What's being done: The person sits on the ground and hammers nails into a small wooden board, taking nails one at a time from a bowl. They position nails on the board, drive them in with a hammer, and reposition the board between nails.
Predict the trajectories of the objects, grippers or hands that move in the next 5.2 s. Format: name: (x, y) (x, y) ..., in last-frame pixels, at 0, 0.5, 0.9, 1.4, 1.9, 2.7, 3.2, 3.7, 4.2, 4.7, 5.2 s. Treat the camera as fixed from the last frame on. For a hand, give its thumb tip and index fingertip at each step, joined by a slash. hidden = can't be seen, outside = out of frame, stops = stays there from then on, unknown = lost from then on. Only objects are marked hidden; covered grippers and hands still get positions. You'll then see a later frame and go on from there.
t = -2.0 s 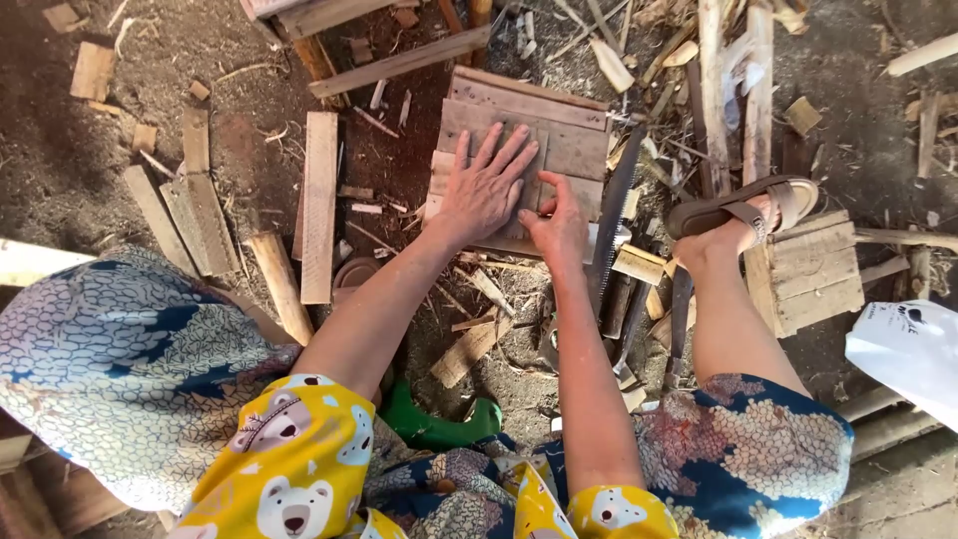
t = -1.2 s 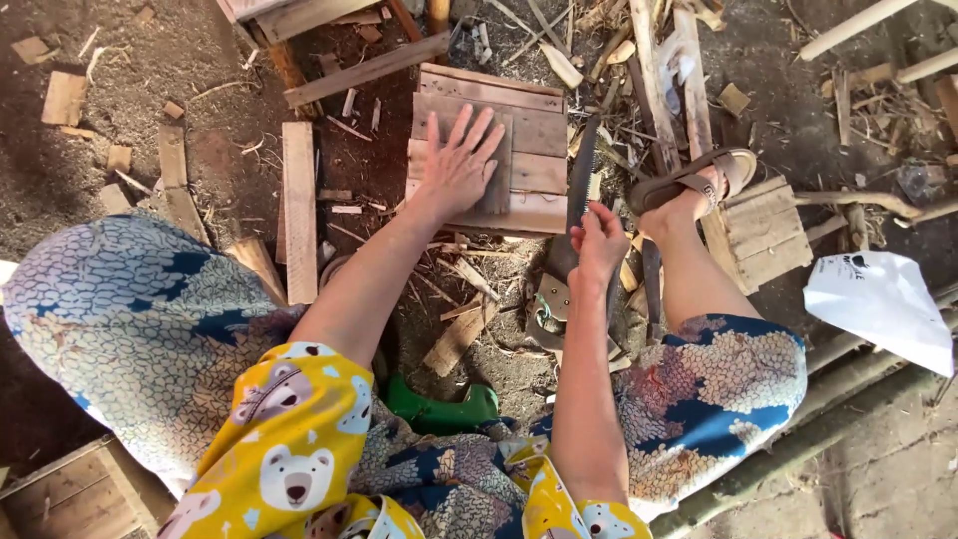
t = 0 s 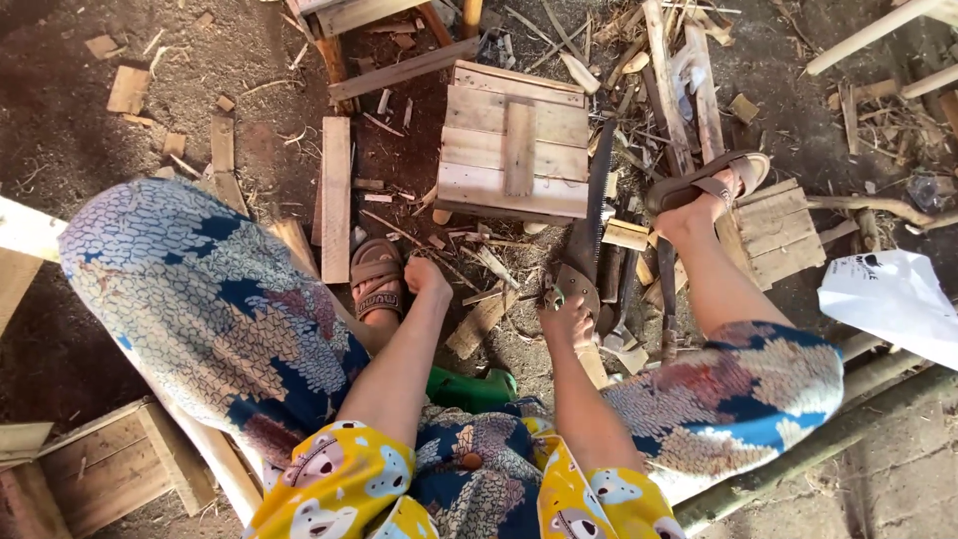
slatted wooden board with cross strip: (515, 150) (515, 150) (515, 150) (515, 150) (515, 150) (515, 150) (515, 150) (515, 150) (515, 150) (515, 150) (567, 81)
hand saw: (587, 240) (591, 236) (588, 242) (581, 247) (644, 178) (668, 228) (675, 200) stops
short brown wood block: (481, 322) (493, 308) (488, 285) (478, 283) (481, 282) (480, 283) stops
left hand: (412, 258)/(425, 263) (488, 340)/(471, 302) (488, 305)/(474, 290) (465, 306)/(457, 299) (464, 299)/(454, 296) (448, 292)/(437, 284) (402, 188)/(397, 185) (432, 108)/(451, 113) (449, 76)/(475, 82) (487, 23)/(507, 38) (513, 18)/(500, 20)
right hand: (538, 310)/(582, 301) (581, 290)/(598, 281) (544, 317)/(566, 302) (552, 312)/(570, 305) (639, 216)/(661, 204) (652, 260)/(682, 252) (638, 196)/(637, 198) (614, 159)/(580, 162) (627, 143)/(595, 142) (653, 96)/(623, 107) (662, 66)/(647, 68)

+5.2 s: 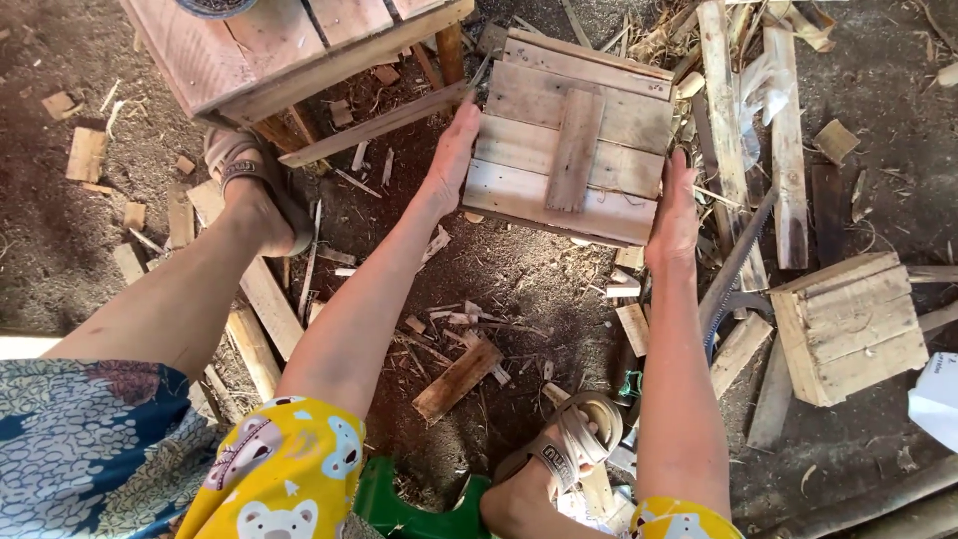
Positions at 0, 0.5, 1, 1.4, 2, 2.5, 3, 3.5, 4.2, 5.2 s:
slatted wooden board with cross strip: (570, 153) (570, 150) (572, 155) (570, 168) (501, 209) (419, 238) (302, 235) (280, 250) (429, 305) (463, 286)
left hand: (477, 105)/(473, 88) (480, 112)/(482, 87) (482, 117)/(479, 89) (476, 140)/(472, 106) (351, 217)/(355, 156) (224, 265)/(239, 187) (61, 295)/(77, 216) (41, 315)/(65, 234) (304, 310)/(320, 271) (389, 271)/(382, 247)
right hand: (695, 166)/(679, 149) (678, 165)/(674, 141) (684, 171)/(676, 143) (689, 190)/(681, 157) (625, 279)/(625, 218) (531, 330)/(542, 250) (377, 310)/(404, 223) (348, 327)/(373, 241) (487, 367)/(500, 318) (513, 295)/(528, 269)

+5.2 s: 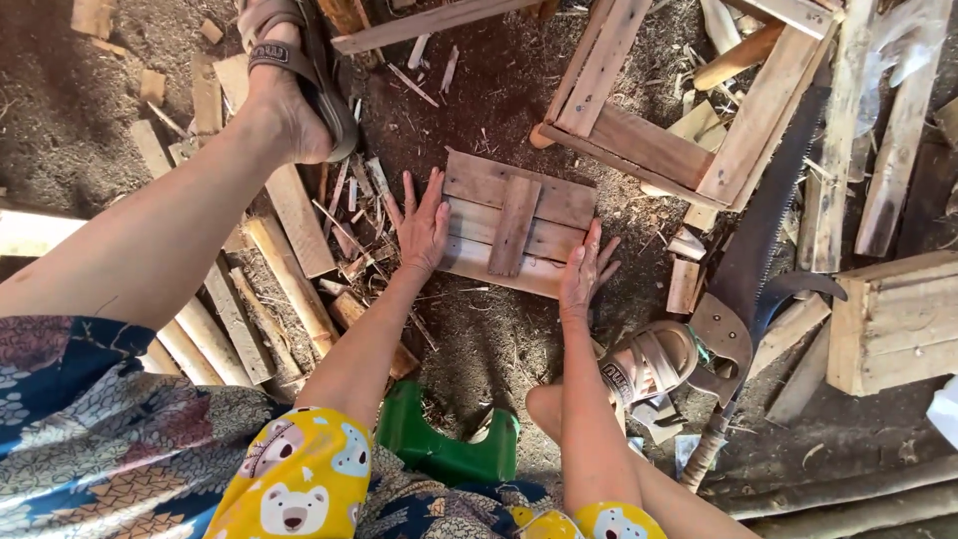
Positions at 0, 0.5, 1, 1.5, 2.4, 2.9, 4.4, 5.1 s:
slatted wooden board with cross strip: (512, 225) (510, 228) (510, 224) (511, 223) (510, 223) (511, 222) (506, 247) (506, 247)
left hand: (447, 202)/(440, 172) (435, 204)/(421, 182) (427, 243)/(424, 225) stops
right hand: (578, 247)/(596, 220) (588, 261)/(603, 242) (570, 290)/(584, 276) (565, 285)/(578, 270) (569, 282)/(580, 270) (567, 283)/(579, 271) (617, 309)/(627, 298) (619, 305)/(623, 296)

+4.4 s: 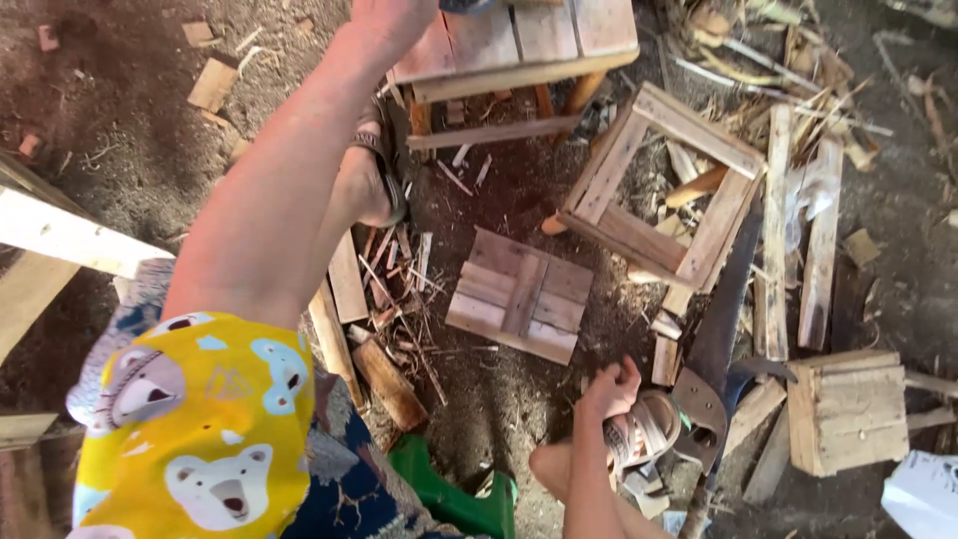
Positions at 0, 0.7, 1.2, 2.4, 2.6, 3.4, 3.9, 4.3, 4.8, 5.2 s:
blue-rimmed bowl of nails: hidden outside (495, 24) (925, 527) (916, 523) (887, 513) (884, 515) (879, 508) (866, 513) (875, 511)
right hand: (615, 367)/(623, 359) (616, 367)/(618, 359) (658, 343)/(666, 336) outside outside outside outside outside outside outside

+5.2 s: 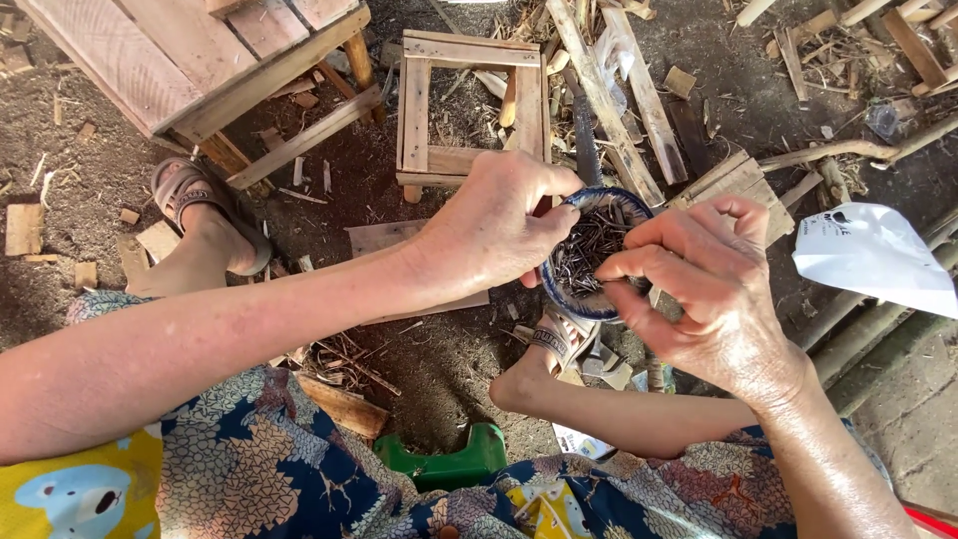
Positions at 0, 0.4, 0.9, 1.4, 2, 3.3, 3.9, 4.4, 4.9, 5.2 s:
pinch of small nails: (602, 279) (593, 280) (613, 267) (596, 274) (661, 248) (626, 200) (614, 212) (600, 214) (570, 238) (551, 265)
right hand: (616, 281)/(612, 280) (599, 283)/(606, 279) (616, 275)/(621, 266) (602, 272)/(608, 274) (674, 258)/(670, 249) (649, 205)/(643, 198) (629, 207)/(627, 205) (601, 213)/(606, 211) (578, 250)/(589, 249) (564, 285)/(575, 271)

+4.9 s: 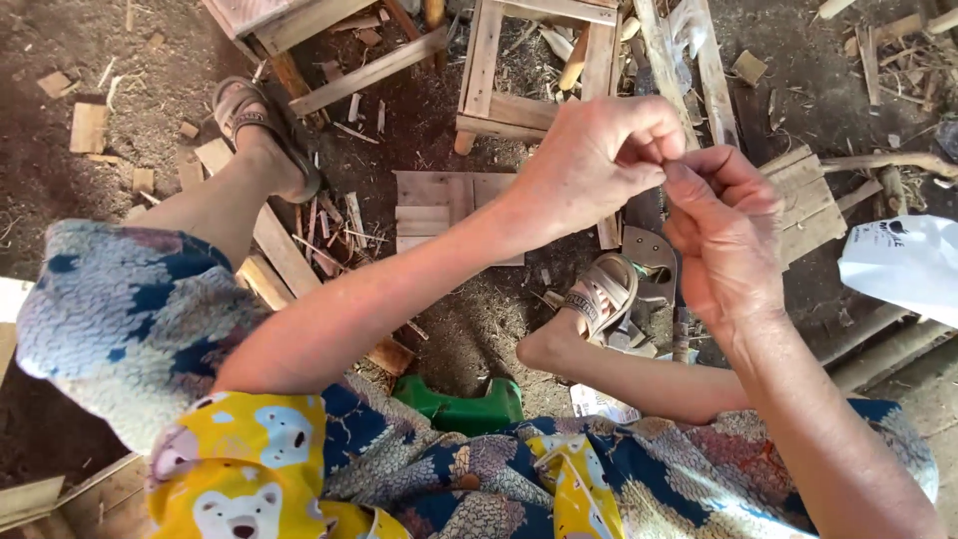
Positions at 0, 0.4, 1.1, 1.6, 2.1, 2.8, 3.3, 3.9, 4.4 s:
pinch of small nails: (665, 162) (652, 176) (475, 119) (445, 157) (457, 167) (433, 163) (445, 180) (465, 189) (463, 181)
dark metal hammer: hidden hidden hidden (632, 270) (632, 270) (629, 277) (638, 259) (636, 263) (599, 283)
left hand: (669, 168)/(667, 162) (645, 182)/(656, 167) (476, 129)/(476, 120) (447, 159)/(445, 157) (459, 169)/(456, 167) (433, 162)/(431, 160) (446, 180)/(445, 178) (467, 189)/(466, 188) (481, 147)/(476, 145)
right hand: (672, 172)/(683, 173) (669, 191)/(678, 181) (722, 238)/(717, 235) (583, 228)/(591, 224) (582, 221)/(595, 209) (622, 305)/(636, 300) (632, 295)/(622, 296) (602, 238)/(603, 225) (609, 255)/(602, 238)

